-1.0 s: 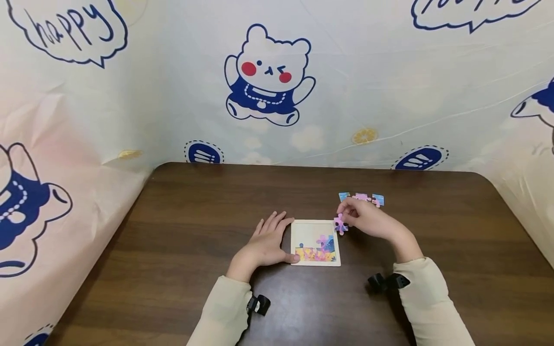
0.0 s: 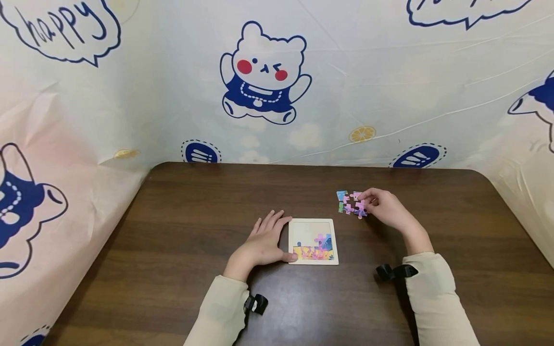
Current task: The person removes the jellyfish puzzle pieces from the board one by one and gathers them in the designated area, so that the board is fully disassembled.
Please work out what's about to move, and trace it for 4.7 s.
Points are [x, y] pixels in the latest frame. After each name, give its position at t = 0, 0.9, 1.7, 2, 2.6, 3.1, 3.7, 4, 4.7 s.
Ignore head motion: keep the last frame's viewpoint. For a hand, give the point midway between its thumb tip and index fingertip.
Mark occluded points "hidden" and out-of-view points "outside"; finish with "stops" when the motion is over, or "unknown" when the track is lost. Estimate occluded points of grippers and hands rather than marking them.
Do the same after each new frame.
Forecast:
pink and blue edge puzzle piece: [324, 240] [324, 240] [324, 240] [324, 240] [324, 240] [323, 240] [324, 240] [324, 241] [337, 226]
right hand: [355, 203] [354, 204] [331, 215] [323, 226] [316, 240] [315, 241] [315, 242] [316, 242] [328, 227]

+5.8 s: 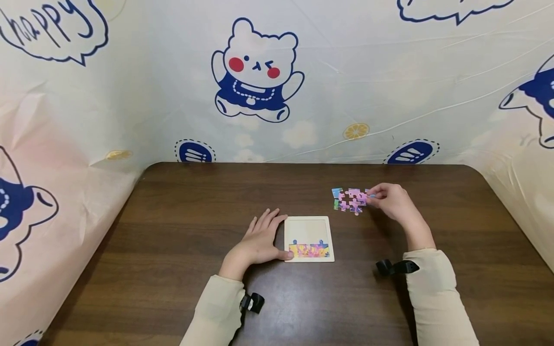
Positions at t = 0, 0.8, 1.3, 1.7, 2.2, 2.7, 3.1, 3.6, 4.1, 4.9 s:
right hand: [361, 199] [364, 205] [363, 203] [345, 202] [318, 215] [300, 230] [290, 242] stops

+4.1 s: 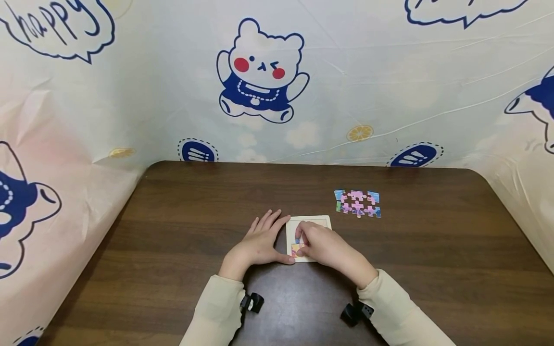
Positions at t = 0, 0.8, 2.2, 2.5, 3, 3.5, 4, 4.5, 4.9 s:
yellow-orange corner puzzle piece: [297, 248] [297, 249] [319, 231] [329, 224] [340, 220] [343, 219] [342, 221] hidden hidden
right hand: [289, 247] [291, 246] [310, 226] [321, 219] [332, 215] [336, 214] [335, 215] [324, 217] [314, 225]

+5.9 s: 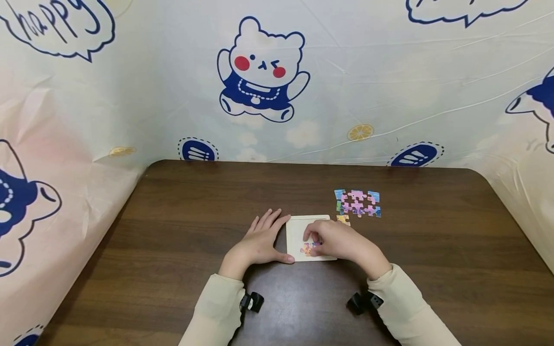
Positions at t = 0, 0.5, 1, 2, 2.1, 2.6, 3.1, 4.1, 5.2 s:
pink and orange edge puzzle piece: [309, 249] [309, 249] [308, 250] [310, 244] [313, 242] [325, 232] [337, 228] [355, 220] [360, 221]
right hand: [301, 247] [302, 249] [301, 249] [304, 242] [306, 240] [318, 233] [328, 226] [345, 216] [354, 219]

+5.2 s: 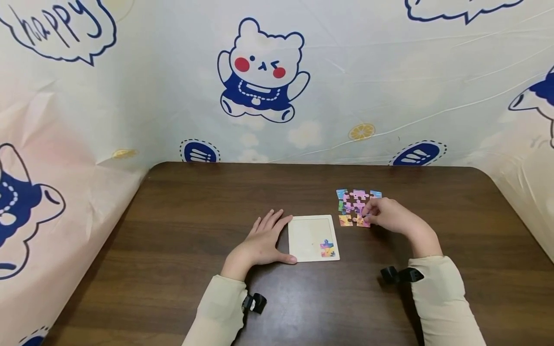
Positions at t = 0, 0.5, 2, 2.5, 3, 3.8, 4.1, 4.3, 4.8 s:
right hand: [356, 219] [356, 219] [323, 236] [316, 248] [317, 250] stops

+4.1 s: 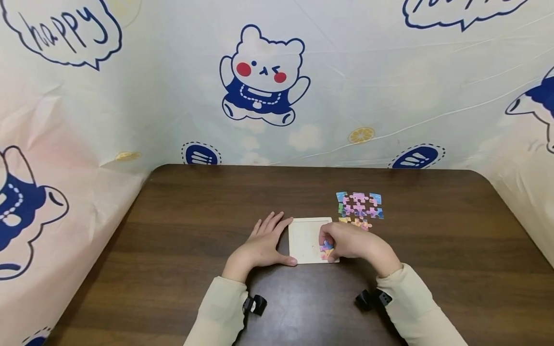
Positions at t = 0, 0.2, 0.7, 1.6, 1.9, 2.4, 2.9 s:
multicolored corner puzzle piece with blue tab: [327, 251] [327, 251] [328, 251] [340, 247] [355, 239] [369, 228] [380, 224]
right hand: [319, 255] [319, 255] [320, 254] [330, 250] [344, 238] [361, 225] [372, 221]

